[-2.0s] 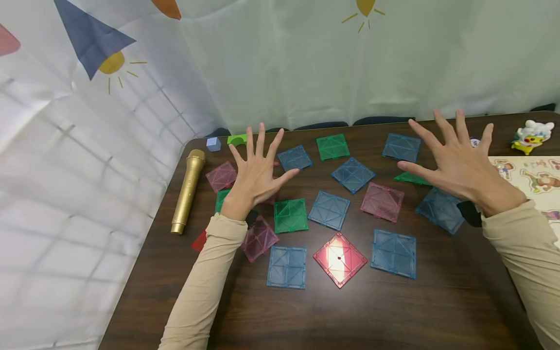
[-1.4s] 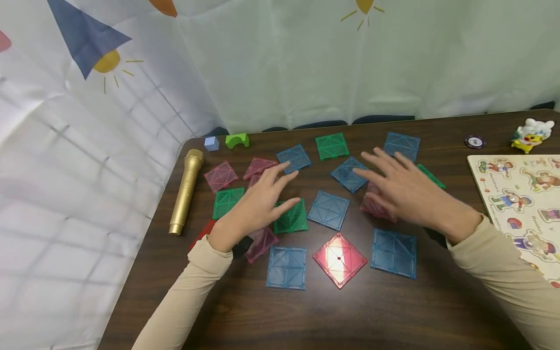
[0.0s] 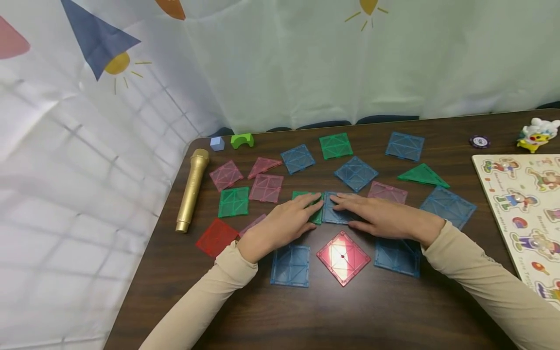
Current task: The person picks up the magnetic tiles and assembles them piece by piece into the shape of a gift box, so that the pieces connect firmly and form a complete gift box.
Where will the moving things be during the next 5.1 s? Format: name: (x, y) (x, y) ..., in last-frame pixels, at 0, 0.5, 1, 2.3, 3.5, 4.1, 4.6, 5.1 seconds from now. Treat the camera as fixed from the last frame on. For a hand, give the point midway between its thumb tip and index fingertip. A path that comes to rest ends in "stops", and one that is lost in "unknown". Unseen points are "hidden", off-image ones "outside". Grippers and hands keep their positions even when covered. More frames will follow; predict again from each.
red square magnetic tile: (344, 259) (344, 259) (342, 259) (344, 242) (349, 242) stops
blue square magnetic tile: (291, 265) (291, 265) (291, 265) (291, 265) (311, 243) stops
pink square magnetic tile: (255, 226) (255, 226) (255, 226) (255, 226) (255, 226) (255, 226) (266, 237) (277, 237)
left hand: (312, 216) (316, 210) (319, 210) (317, 212) (308, 249) (310, 241) (265, 222) (275, 241)
right hand: (333, 218) (333, 216) (325, 257) (327, 244) (335, 246) stops

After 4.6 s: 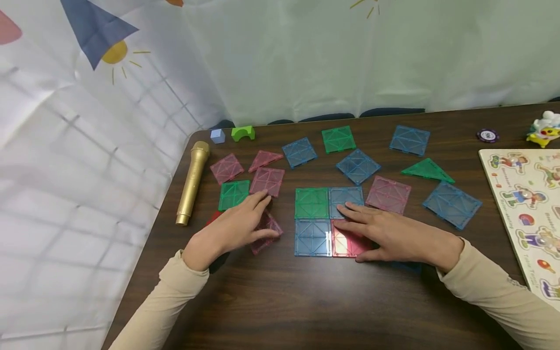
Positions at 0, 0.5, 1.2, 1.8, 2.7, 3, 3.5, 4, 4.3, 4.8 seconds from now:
red square magnetic tile: (351, 238) (351, 238) (351, 238) (351, 238) (351, 238) (351, 238) (351, 238) (351, 238) (357, 242) (360, 245)
pink square magnetic tile: (264, 233) (276, 235) (279, 237) (284, 239) (284, 239) (284, 239) (284, 239) (284, 239) (289, 242) (291, 245)
pink square magnetic tile: (267, 182) (267, 182) (267, 182) (268, 181) (279, 202) (281, 201) (281, 201) (281, 201) (284, 203) (286, 204)
pink square magnetic tile: (388, 195) (388, 195) (388, 195) (388, 195) (388, 195) (391, 192) (384, 202) (384, 201) (388, 205) (393, 213)
blue square magnetic tile: (407, 267) (407, 267) (407, 267) (407, 267) (407, 267) (407, 267) (398, 247) (394, 238) (399, 243) (403, 248)
left hand: (265, 216) (275, 236) (283, 242) (270, 197) (287, 235) stops
right hand: (337, 243) (337, 243) (337, 242) (338, 243) (337, 243) (353, 226) (375, 216) (375, 231) (379, 235) (354, 187)

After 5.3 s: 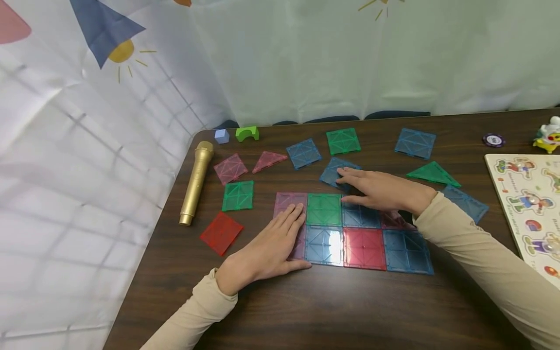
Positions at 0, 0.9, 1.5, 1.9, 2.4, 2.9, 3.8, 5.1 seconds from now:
blue square magnetic tile: (339, 173) (326, 180) stops
green square magnetic tile: (343, 141) (343, 141) (357, 146) (359, 174) (356, 179) stops
blue square magnetic tile: (304, 154) (304, 154) (304, 154) (304, 154) (304, 154) (304, 154) (304, 154) (312, 162)
right hand: (332, 191) (330, 184) (351, 173) (352, 192) (347, 202) (346, 208) stops

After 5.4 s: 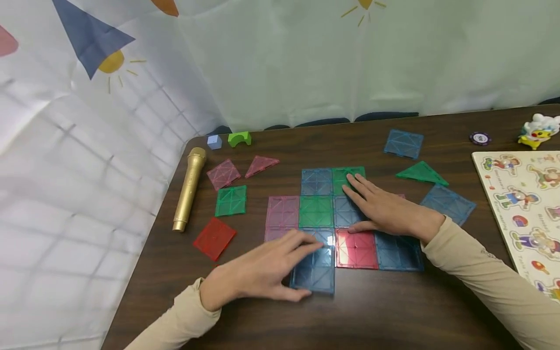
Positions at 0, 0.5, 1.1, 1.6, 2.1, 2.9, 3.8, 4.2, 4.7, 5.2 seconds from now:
green square magnetic tile: (316, 211) (316, 211) (317, 206) (318, 200) stops
blue square magnetic tile: (351, 211) (351, 211) (351, 206) (351, 201) stops
red square magnetic tile: (356, 248) (356, 248) (356, 242) (356, 235) stops
pink square magnetic tile: (283, 211) (283, 211) (283, 206) (286, 201) stops
pink square magnetic tile: (402, 196) (402, 196) (400, 193) (396, 190) (387, 199) stops
blue square magnetic tile: (400, 251) (400, 251) (398, 245) (399, 239) (396, 236) stops
blue square magnetic tile: (313, 271) (317, 290) (317, 285) (317, 276) (312, 270) stops
red square magnetic tile: (214, 239) (214, 239) (214, 239) (214, 239) (217, 234) (310, 251) (365, 275) (362, 277) (356, 279) (356, 279)
left hand: (310, 270) (316, 294) (316, 282) (313, 270) (211, 231) (308, 248) (366, 279) (360, 278) (272, 205) (250, 196)
right hand: (337, 209) (337, 208) (338, 204) (341, 206) (341, 206) (340, 206) (341, 204) (351, 208) (384, 227) (381, 227)

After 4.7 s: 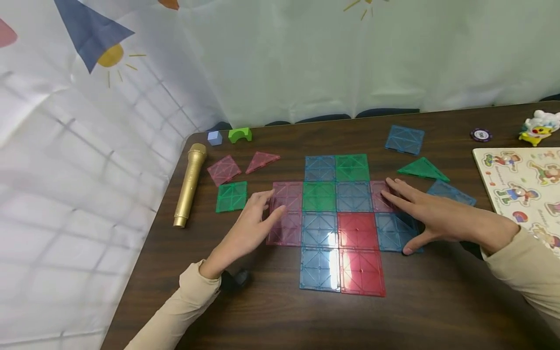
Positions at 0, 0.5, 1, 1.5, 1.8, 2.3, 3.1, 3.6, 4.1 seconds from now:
pink square magnetic tile: (285, 229) (284, 227) (289, 226) (293, 224) stops
pink square magnetic tile: (287, 196) (286, 195) (290, 190) (295, 188) stops
blue square magnetic tile: (320, 269) (320, 269) (320, 269) (320, 269) (320, 269) (317, 263) (314, 241) stops
red square magnetic tile: (362, 272) (362, 272) (362, 272) (362, 272) (352, 273) hidden hidden (363, 245) (363, 245)
left hand: (273, 202) (251, 192) (269, 196) (278, 197) (281, 198) (285, 199) (290, 200) stops
right hand: (385, 223) (383, 223) (376, 230) (322, 276) (316, 272) (319, 276) (329, 249) (392, 184) (400, 179)

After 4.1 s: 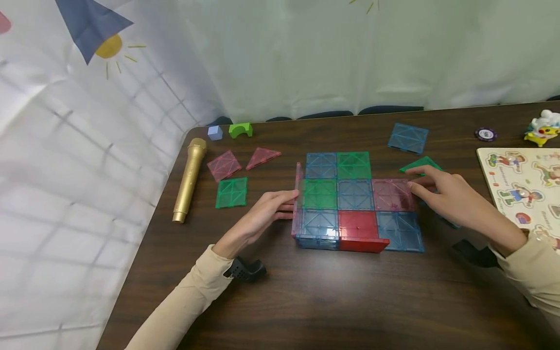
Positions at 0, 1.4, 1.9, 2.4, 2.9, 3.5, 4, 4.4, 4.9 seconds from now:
pink square magnetic tile: (394, 194) (378, 179) (377, 179) (377, 182) (377, 182) (378, 183) (377, 183) stops
blue square magnetic tile: (401, 231) (385, 216) stops
left hand: (290, 194) (290, 194) (290, 187) (285, 152) (285, 156) (292, 163) (293, 164) (293, 164) (316, 167)
right hand: (403, 178) (375, 170) (368, 150) (370, 144) (375, 146) (367, 156) (361, 157) (377, 148) (360, 160)

